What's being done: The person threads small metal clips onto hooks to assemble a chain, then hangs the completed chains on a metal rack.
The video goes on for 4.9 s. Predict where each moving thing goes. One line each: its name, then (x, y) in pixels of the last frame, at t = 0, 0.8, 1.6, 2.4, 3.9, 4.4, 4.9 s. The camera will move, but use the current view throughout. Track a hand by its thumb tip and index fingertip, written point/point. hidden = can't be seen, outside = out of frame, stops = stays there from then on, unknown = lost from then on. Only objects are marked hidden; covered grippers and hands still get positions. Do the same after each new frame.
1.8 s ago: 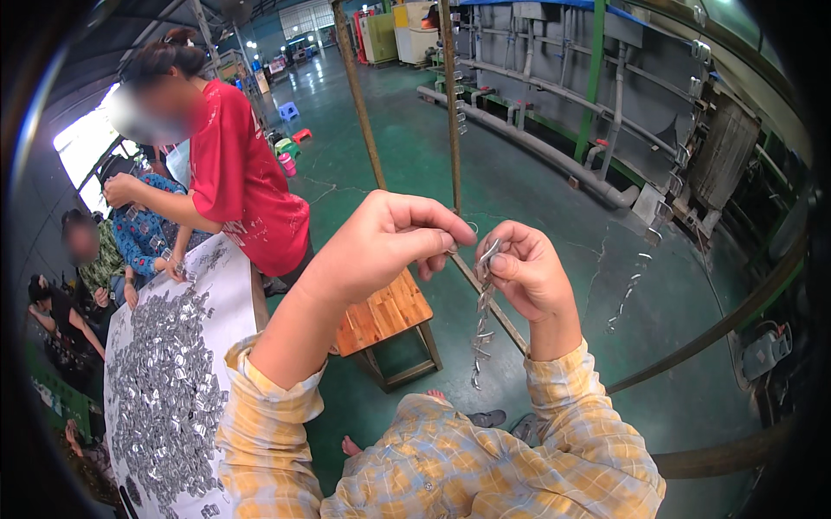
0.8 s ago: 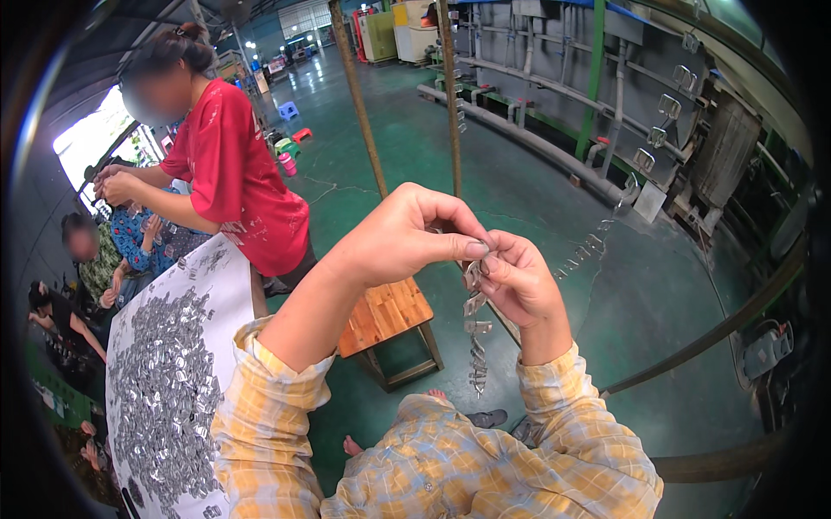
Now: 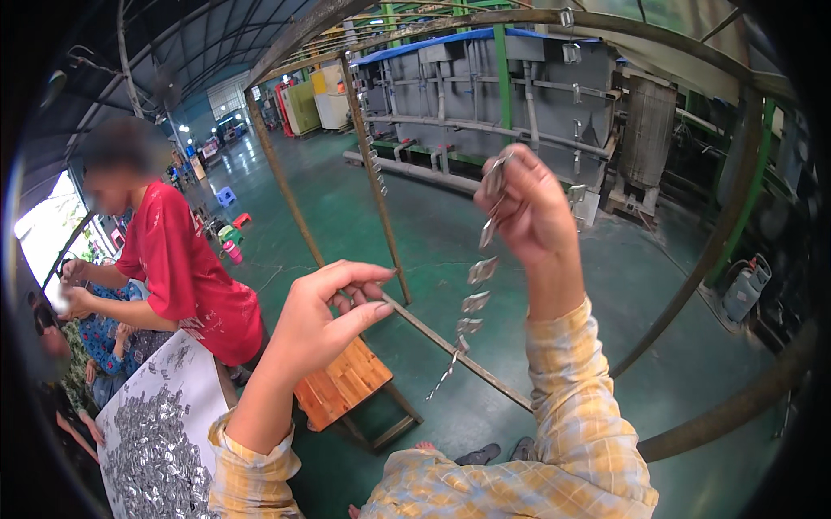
long chain of metal clips: (478, 279) (617, 180) (563, 181) (575, 181) (569, 212) (569, 212) (552, 219)
left hand: (384, 309)/(386, 275) (366, 329)/(367, 313) (333, 339)/(334, 328) (342, 349)/(342, 337) (318, 383)/(318, 371) (313, 428)/(311, 420) (310, 441)/(308, 434)
right hand: (511, 162)/(504, 161) (627, 58)/(618, 58) (565, 14)/(556, 8) (603, 12)/(602, 11) (652, 93)/(652, 89) (544, 329)/(555, 309) (520, 306)/(531, 296)

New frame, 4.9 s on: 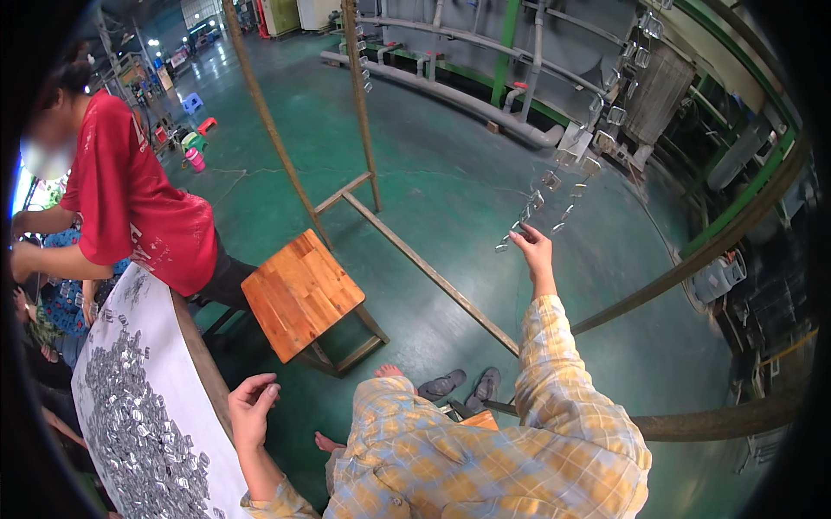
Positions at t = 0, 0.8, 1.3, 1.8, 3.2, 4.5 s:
long chain of metal clips: (571, 149) (594, 156) (594, 152) (579, 165) hidden hidden
short chain of clips and hooks: hidden (523, 247) (513, 257) (392, 305) (294, 486) (287, 459)
left hand: (274, 388)/(272, 378) (269, 396)/(267, 387) (272, 403)/(269, 392) (310, 417)/(305, 407) (283, 481)/(278, 479) (282, 461)/(279, 461)
right hand: (510, 234)/(521, 224) (526, 232)/(532, 231) (514, 246)/(518, 242) (409, 299)/(408, 293) (215, 448)/(211, 444) (274, 442)/(270, 443)

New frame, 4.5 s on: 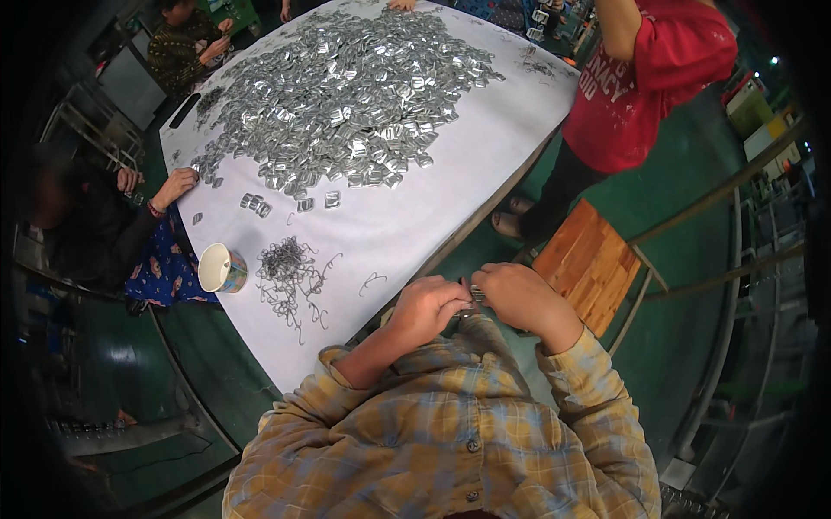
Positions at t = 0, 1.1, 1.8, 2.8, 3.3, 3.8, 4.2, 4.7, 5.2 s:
handful of silver metal clips: hidden (322, 172) (403, 203) (396, 213) stops
left hand: (462, 302)/(462, 298) (355, 179)/(327, 159) (422, 221)/(415, 199) (338, 208)/(342, 197) (328, 271)/(328, 264) (351, 276)/(352, 276) (366, 296)/(366, 294) (330, 296)/(328, 294) (359, 281)/(361, 274)
right hand: (487, 294)/(485, 289) (485, 301)/(487, 293) (475, 310)/(475, 298) stops

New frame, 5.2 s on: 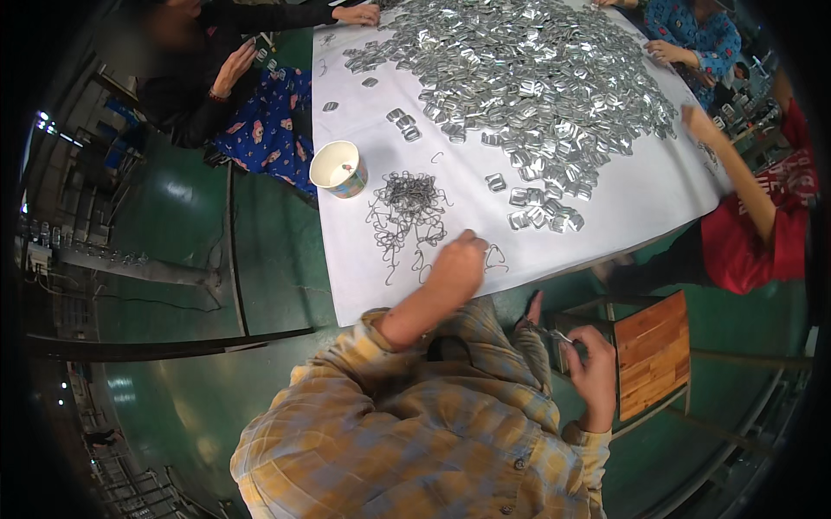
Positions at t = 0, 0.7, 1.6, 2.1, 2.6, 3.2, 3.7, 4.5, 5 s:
short chain of clips and hooks: (558, 336) (556, 332) (561, 336) (562, 333) (559, 324) (555, 312) (546, 310) (545, 316) (553, 313)
small silver metal clip: hidden hidden hidden hidden hidden hidden hidden (580, 252) (564, 310)
left hand: (475, 254)/(480, 248) (422, 269)/(418, 269) (432, 213)/(436, 206) (418, 211)/(419, 207) (425, 225)/(424, 221) (540, 310)/(541, 304) (538, 306)/(539, 302) (537, 309)/(540, 304) (544, 306)/(547, 298)

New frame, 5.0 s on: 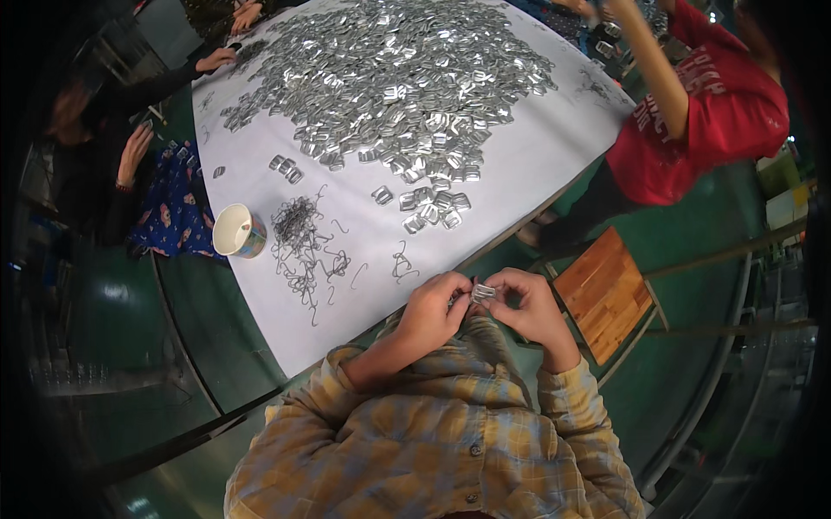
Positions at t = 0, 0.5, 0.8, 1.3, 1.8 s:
left hand: (465, 295)/(464, 287) (468, 303)/(466, 294) (399, 269)/(400, 262) (333, 233)/(332, 235) (457, 266)/(455, 261)

